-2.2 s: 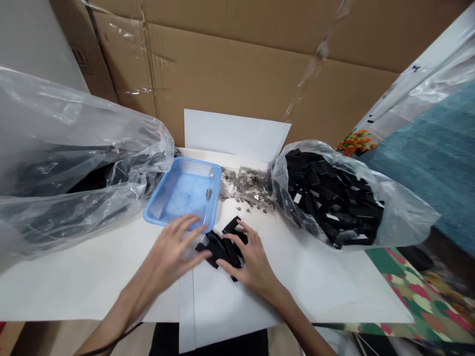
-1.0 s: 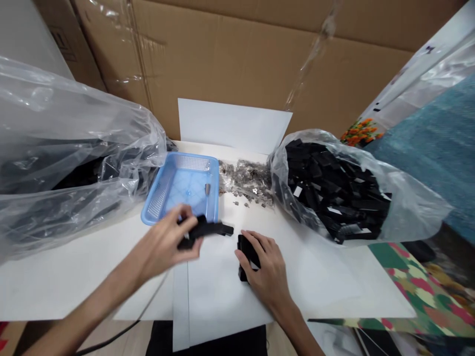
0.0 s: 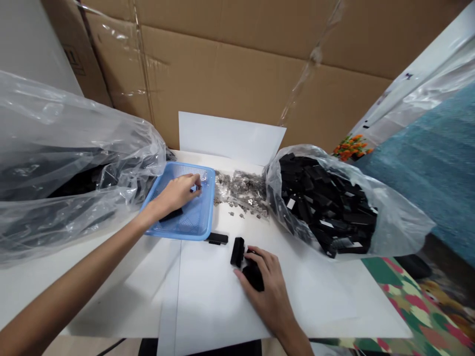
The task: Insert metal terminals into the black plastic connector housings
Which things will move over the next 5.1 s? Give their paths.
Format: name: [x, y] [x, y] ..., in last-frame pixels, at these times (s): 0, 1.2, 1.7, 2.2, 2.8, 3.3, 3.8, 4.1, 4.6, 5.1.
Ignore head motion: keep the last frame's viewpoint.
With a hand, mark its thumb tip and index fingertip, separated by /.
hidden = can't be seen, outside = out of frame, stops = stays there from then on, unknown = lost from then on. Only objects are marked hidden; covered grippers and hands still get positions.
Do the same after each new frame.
bunch of black connector housings: [247, 265] [242, 257] [253, 261] [212, 207] [172, 213] stops
black connector housing: [217, 238] [217, 238] [217, 238] [217, 238] [217, 238] [217, 238] [217, 238] [230, 216] [194, 214] [194, 214]
black connector housing: hidden hidden [241, 251] [241, 251] [241, 251] [228, 242] [182, 211] stops
small metal clip: [199, 187] hidden [228, 170] stops
left hand: [198, 191]/[199, 188] [238, 157]/[233, 152] [206, 175]/[201, 170] [175, 191]/[169, 197] [108, 172]/[110, 178] [125, 187]/[107, 168] [137, 188]/[108, 164] [131, 187]/[120, 167] [135, 194]/[127, 174] [135, 190]/[126, 173]
right hand: [237, 269]/[240, 253] [233, 265]/[231, 250] [249, 263]/[246, 250] [201, 207]/[200, 204] [201, 222]/[199, 205] [218, 241]/[217, 229] [221, 231]/[218, 225] [228, 223]/[232, 219] [194, 216]/[199, 215] [193, 214]/[198, 213]

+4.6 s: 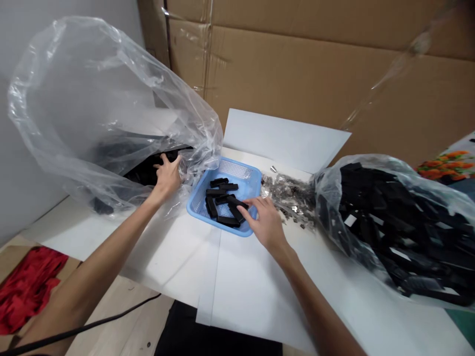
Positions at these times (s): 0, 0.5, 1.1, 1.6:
large clear plastic bag of black housings: [119, 129] [119, 129] [125, 141] hidden
left hand: [185, 176]/[179, 156] [186, 172]/[179, 156] [172, 130]/[160, 137] unknown
right hand: [239, 204]/[241, 205] [238, 203]/[240, 202] [245, 201]/[242, 202] [248, 201]/[240, 201]

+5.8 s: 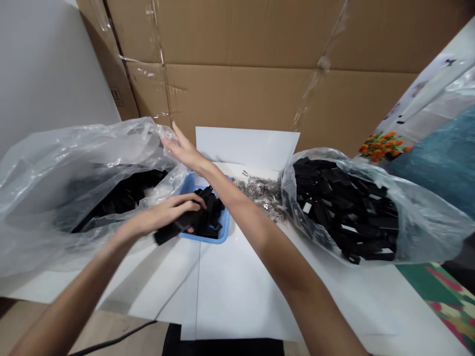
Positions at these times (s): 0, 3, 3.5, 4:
large clear plastic bag of black housings: [93, 193] hidden [114, 208] [104, 195]
handful of black connector housings: [178, 223] [196, 224] [196, 224] hidden
right hand: [159, 137]/[171, 122] [225, 213]/[223, 203] [206, 182]/[208, 171] [192, 119]/[194, 126]

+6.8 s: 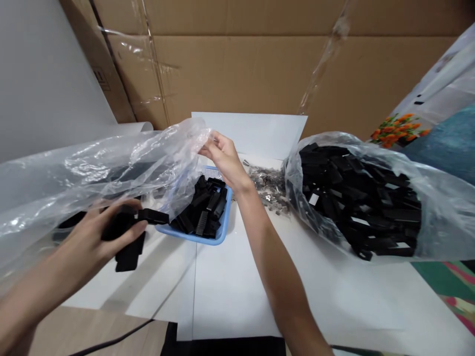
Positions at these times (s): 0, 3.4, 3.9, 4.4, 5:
large clear plastic bag of black housings: [100, 183] [89, 190] [78, 189] [67, 196] [75, 203]
handful of black connector housings: [130, 230] [199, 206] [199, 206] hidden hidden
handful of black connector housings: hidden [122, 207] [108, 206] [150, 194] [198, 180]
left hand: [136, 222]/[137, 212] [156, 213]/[136, 202] [120, 213]/[117, 201] unknown
right hand: [197, 133]/[199, 139] [122, 52]/[136, 78] [112, 49]/[132, 67] [119, 38]/[132, 63] [119, 33]/[145, 63]

